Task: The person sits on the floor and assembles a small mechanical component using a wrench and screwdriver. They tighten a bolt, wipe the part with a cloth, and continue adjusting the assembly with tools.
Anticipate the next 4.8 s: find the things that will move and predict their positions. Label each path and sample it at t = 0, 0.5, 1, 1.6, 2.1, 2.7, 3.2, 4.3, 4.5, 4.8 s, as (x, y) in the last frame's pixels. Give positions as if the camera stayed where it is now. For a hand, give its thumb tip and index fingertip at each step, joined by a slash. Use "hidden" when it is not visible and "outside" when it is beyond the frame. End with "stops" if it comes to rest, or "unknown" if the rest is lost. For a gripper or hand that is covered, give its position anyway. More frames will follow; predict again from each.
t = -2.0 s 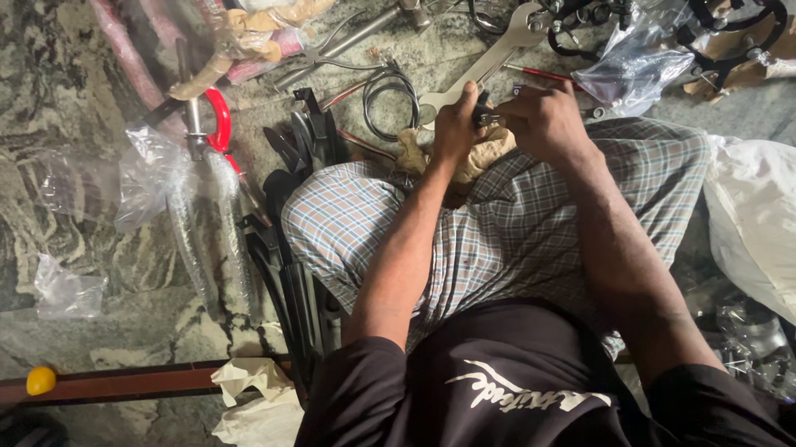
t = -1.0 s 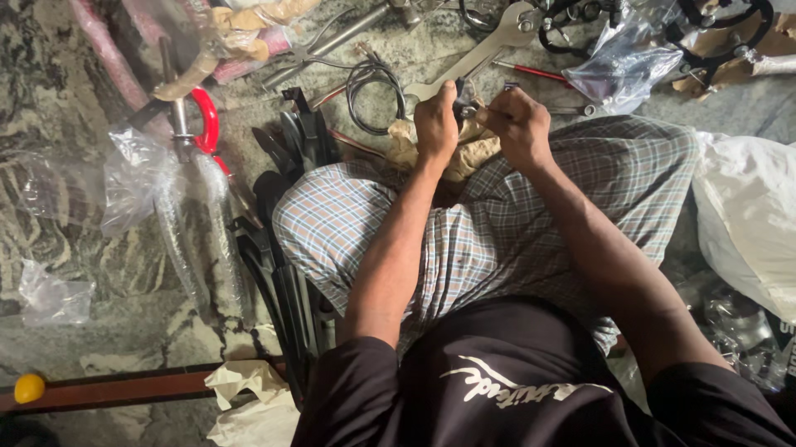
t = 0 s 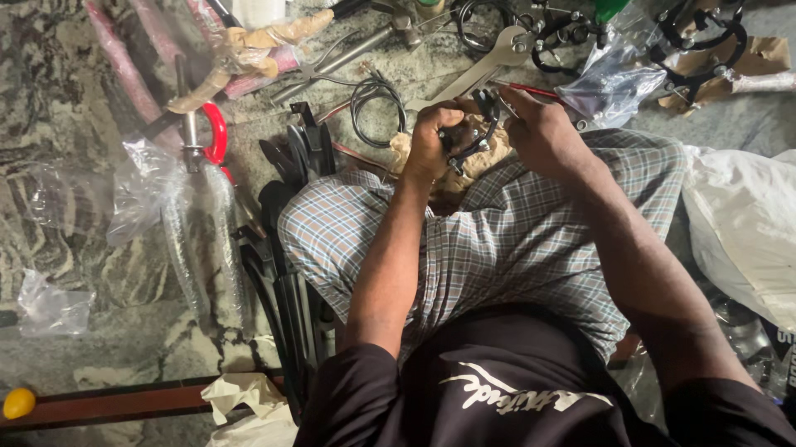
black bicycle brake caliper: (474, 130) (470, 129) (476, 132) (477, 115) (463, 115) (458, 117) (461, 116) (466, 121) stops
small silver wrench: (507, 107) (505, 107) (502, 101) (498, 101) (510, 108) (485, 136) (486, 135) (498, 112) (491, 110) (490, 110)
left hand: (451, 115)/(472, 112) (448, 100)/(466, 111) (454, 100)/(475, 117) (477, 113)/(464, 101) (471, 124)/(459, 108) stops
right hand: (517, 128)/(508, 93) (492, 131)/(490, 92) (505, 97)/(501, 117) (493, 102)/(490, 113) (506, 98)/(503, 110) (481, 127)/(477, 129) (481, 123)/(479, 124) (492, 114)/(499, 122) (486, 116)/(492, 122) (485, 120)/(493, 120)

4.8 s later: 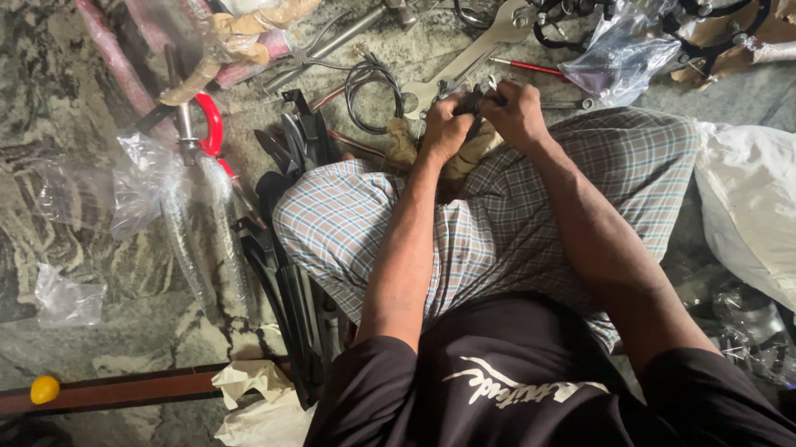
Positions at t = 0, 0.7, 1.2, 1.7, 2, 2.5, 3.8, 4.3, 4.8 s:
black bicycle brake caliper: (468, 104) (470, 103) (470, 104) (466, 103) (461, 102) (422, 91) (447, 88) stops
small silver wrench: (493, 93) (498, 91) (496, 90) (490, 93) (484, 96) (515, 84) (472, 96) (476, 103) (472, 94)
left hand: (472, 113)/(477, 97) (466, 109)/(477, 107) (461, 106)/(477, 105) (465, 103)/(469, 113) (453, 85)/(469, 106) (386, 71)/(431, 89) (425, 68)/(457, 88) (431, 69)/(439, 109) (426, 67)/(455, 100)
right hand: (487, 104)/(495, 103) (490, 99)/(499, 97) (487, 99)/(496, 97) (485, 103)/(494, 100) (479, 108)/(491, 101) (509, 88)/(513, 85) (472, 86)/(479, 90) (475, 105)/(474, 97) (479, 92)/(483, 87)

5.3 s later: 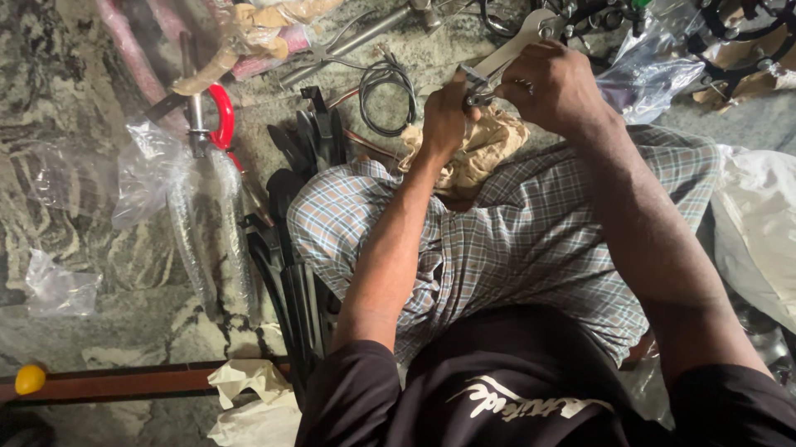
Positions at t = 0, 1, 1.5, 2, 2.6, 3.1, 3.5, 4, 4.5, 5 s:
black bicycle brake caliper: (473, 91) (476, 95) (469, 97) (466, 91) (484, 107) (473, 90) (474, 90) (461, 96) (468, 93) (494, 100)
small silver wrench: (502, 91) (494, 103) (494, 114) (548, 85) (523, 90) (527, 88) (497, 105) (480, 111) (558, 76) (497, 103)
left hand: (459, 70)/(474, 106) (464, 77)/(469, 108) (457, 80)/(468, 101) (423, 68)/(446, 101) (439, 69)/(466, 108) (448, 66)/(475, 96) (463, 73)/(470, 88) (443, 79)/(454, 115) (431, 68)/(461, 93) (486, 84)/(492, 74)
right hand: (498, 90)/(512, 86) (496, 101)/(497, 98) (495, 111)/(500, 107) (541, 96)/(544, 91) (529, 96)/(520, 94) (534, 91)/(522, 100) (498, 109)/(502, 103) (483, 110)/(490, 108) (559, 78)/(562, 84) (502, 100)/(495, 103)

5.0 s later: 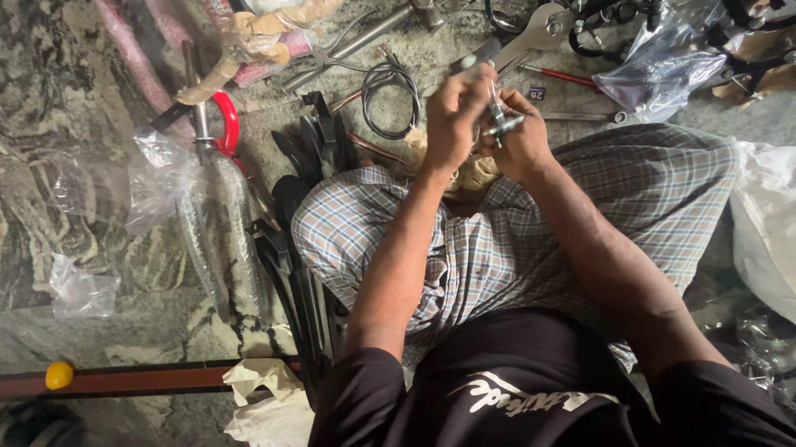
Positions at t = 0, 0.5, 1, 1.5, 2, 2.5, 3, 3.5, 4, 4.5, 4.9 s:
black bicycle brake caliper: (490, 99) (483, 102) (507, 98) (502, 93) (487, 95) (477, 98) (476, 97) (492, 95) (478, 97) (482, 89) (496, 95)
small silver wrench: (495, 102) (512, 90) (530, 78) (547, 67) (508, 113) (498, 117) (487, 132) (504, 116) (489, 126) (501, 112) (501, 124)
left hand: (479, 86)/(487, 73) (525, 132)/(506, 103) (498, 140)/(491, 133) (490, 90)/(503, 113) (475, 81)/(494, 106) (466, 83)/(484, 106) (463, 89)/(472, 101) (480, 84)/(490, 107) (466, 91)/(468, 97) (468, 78)/(473, 101) (488, 88)/(487, 102)
right hand: (500, 99)/(493, 101) (512, 116)/(499, 107) (539, 89)/(533, 84) (550, 86)/(547, 85) (518, 119)/(511, 108) (504, 118)/(503, 117) (491, 125)/(485, 130) (517, 121)/(514, 115) (496, 119)/(493, 123) (510, 117)/(509, 107) (494, 128)/(497, 125)

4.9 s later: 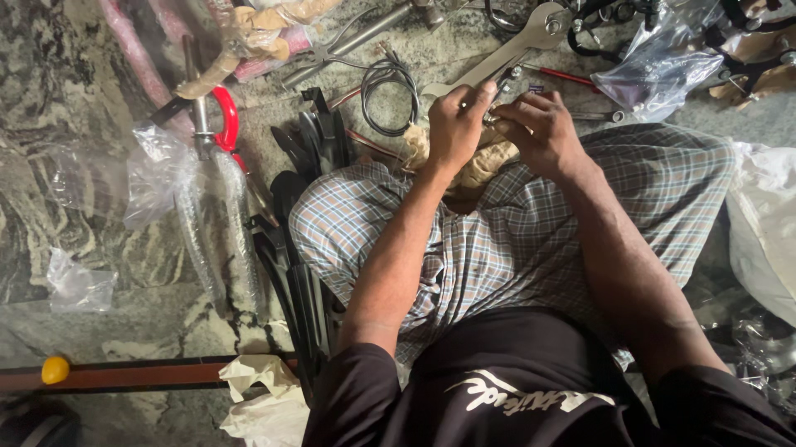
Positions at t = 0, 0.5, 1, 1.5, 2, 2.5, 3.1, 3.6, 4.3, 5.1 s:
black bicycle brake caliper: (498, 92) (490, 89) (491, 89) (491, 89) (483, 88) (496, 91) (491, 94) (491, 93) (483, 91) (704, 21)
small silver wrench: (502, 122) (495, 121) (498, 118) (501, 114) (504, 111) (501, 121) (501, 115) (500, 115) (488, 130) hidden
left hand: (490, 85)/(488, 99) (477, 80)/(484, 99) (481, 83)/(486, 98) (481, 86)/(483, 99) (471, 81)/(475, 100) (488, 85)/(479, 105) (482, 83)/(478, 106) (479, 80)/(476, 112) (470, 82)/(469, 105) (696, 40)/(688, 44)
right hand: (495, 126)/(499, 123) (514, 111)/(504, 117) (504, 103)/(494, 130) (493, 107)/(492, 117) (498, 121)/(499, 109) (502, 125)/(497, 114) (498, 120)/(499, 110) (503, 121)/(503, 114) (488, 118)/(488, 123) (742, 36)/(703, 38)

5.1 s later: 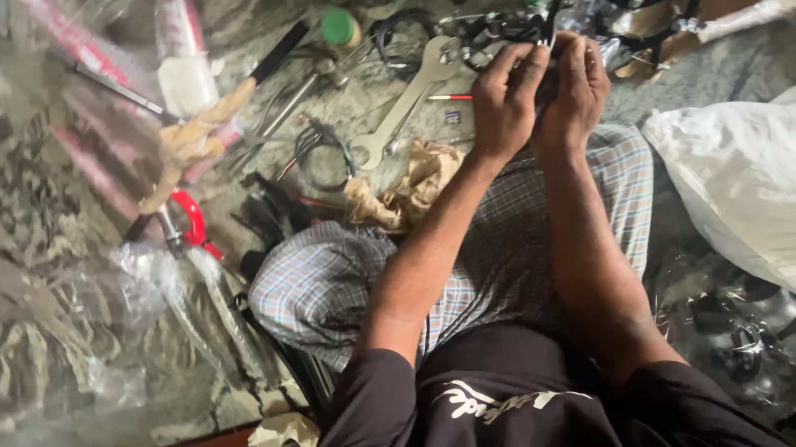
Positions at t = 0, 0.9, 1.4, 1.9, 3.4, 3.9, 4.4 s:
small silver wrench: hidden (512, 114) hidden hidden (428, 159) (433, 159) (435, 156)
black bicycle brake caliper: (495, 34) (495, 34) (516, 24) (560, 29) hidden hidden hidden
left hand: (539, 52)/(541, 52) (527, 107)/(531, 100) (440, 129)/(430, 113) (459, 141)/(453, 135) (415, 159)/(417, 140) (427, 160)/(418, 152) (424, 156)/(413, 143)
right hand: (584, 34)/(553, 43) (539, 61)/(535, 47) (492, 20)/(503, 24) outside/(557, 17) (423, 134)/(416, 119) (431, 140)/(427, 130) (522, 77)/(524, 59)

